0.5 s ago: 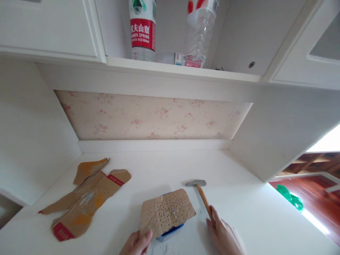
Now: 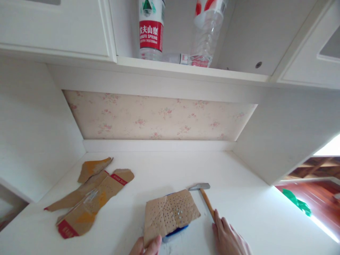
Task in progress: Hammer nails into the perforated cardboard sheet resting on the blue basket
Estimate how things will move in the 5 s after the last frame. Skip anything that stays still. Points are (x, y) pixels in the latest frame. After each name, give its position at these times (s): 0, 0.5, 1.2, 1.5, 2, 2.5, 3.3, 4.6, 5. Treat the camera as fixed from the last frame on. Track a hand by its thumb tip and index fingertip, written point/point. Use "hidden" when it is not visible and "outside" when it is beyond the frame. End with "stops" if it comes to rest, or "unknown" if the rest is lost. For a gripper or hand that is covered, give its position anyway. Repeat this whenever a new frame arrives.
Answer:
wooden-handled hammer: (212, 212) (209, 204) stops
perforated cardboard sheet: (169, 212) (167, 211) (152, 173) (156, 170) (163, 175) (166, 180) (160, 182) (155, 182) (155, 182)
blue plastic basket: (175, 231) (175, 231) (168, 218) (167, 229) (165, 220) stops
right hand: (218, 225)/(211, 216) (199, 206)/(196, 201) (178, 196)/(171, 195) (177, 198)/(169, 205) (168, 190)/(167, 185) (170, 191)/(167, 197) (164, 199)/(160, 196) (172, 186)/(171, 200) (171, 187)/(171, 200)

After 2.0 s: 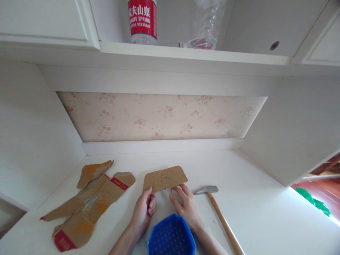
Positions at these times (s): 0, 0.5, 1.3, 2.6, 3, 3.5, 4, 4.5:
perforated cardboard sheet: (165, 178) (169, 185) (162, 187) (157, 186) stops
left hand: (152, 187)/(155, 198) (157, 191)/(157, 207) (160, 190)/(161, 197) (154, 188)/(155, 184) (155, 189)/(155, 184) (154, 189)/(154, 183) (155, 189)/(154, 184) (157, 190)/(156, 189)
right hand: (172, 196)/(170, 189) (173, 197)/(171, 203) (168, 206)/(164, 203) (176, 192)/(176, 207) (175, 192)/(175, 207) (174, 192)/(173, 207) (174, 192)/(174, 207) (174, 194)/(176, 209)

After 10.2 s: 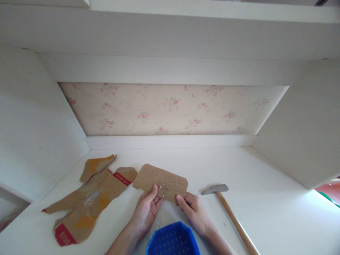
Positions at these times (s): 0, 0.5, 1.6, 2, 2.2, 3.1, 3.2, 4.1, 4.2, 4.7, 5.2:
perforated cardboard sheet: (161, 182) (161, 182) (164, 188) stops
left hand: (158, 185)/(159, 179) (157, 185)/(158, 179) (169, 196)/(169, 191) (168, 195)/(167, 192) (168, 195)/(168, 193) (168, 195)/(169, 193) (169, 196)/(169, 193) (168, 196)/(168, 190) stops
right hand: (177, 194)/(179, 210) (180, 193)/(179, 191) (173, 194)/(172, 195) (173, 194)/(171, 193) (173, 195)/(172, 194) (173, 194)/(173, 197) (173, 194)/(174, 198) (171, 197)/(172, 196) (171, 197)/(172, 198) stops

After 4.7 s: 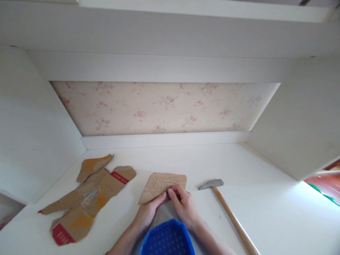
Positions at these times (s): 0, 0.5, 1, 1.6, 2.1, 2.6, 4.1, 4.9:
perforated cardboard sheet: (163, 186) (163, 187) (163, 186) (164, 187) (163, 186) (162, 186) (161, 185) (150, 179)
small bunch of metal nails: hidden hidden hidden hidden hidden hidden (169, 190) (176, 180)
left hand: (164, 191)/(165, 187) (165, 192)/(165, 187) (164, 192)/(164, 186) (165, 192)/(166, 187) (165, 191)/(167, 187) (165, 191)/(167, 188) (161, 190)/(163, 194) (150, 182)/(147, 175)
right hand: (170, 190)/(169, 196) (169, 191)/(169, 197) (168, 191)/(168, 195) (169, 190)/(170, 197) (176, 185)/(173, 195) (168, 192)/(169, 196) (172, 190)/(170, 199) (179, 182)/(177, 189)

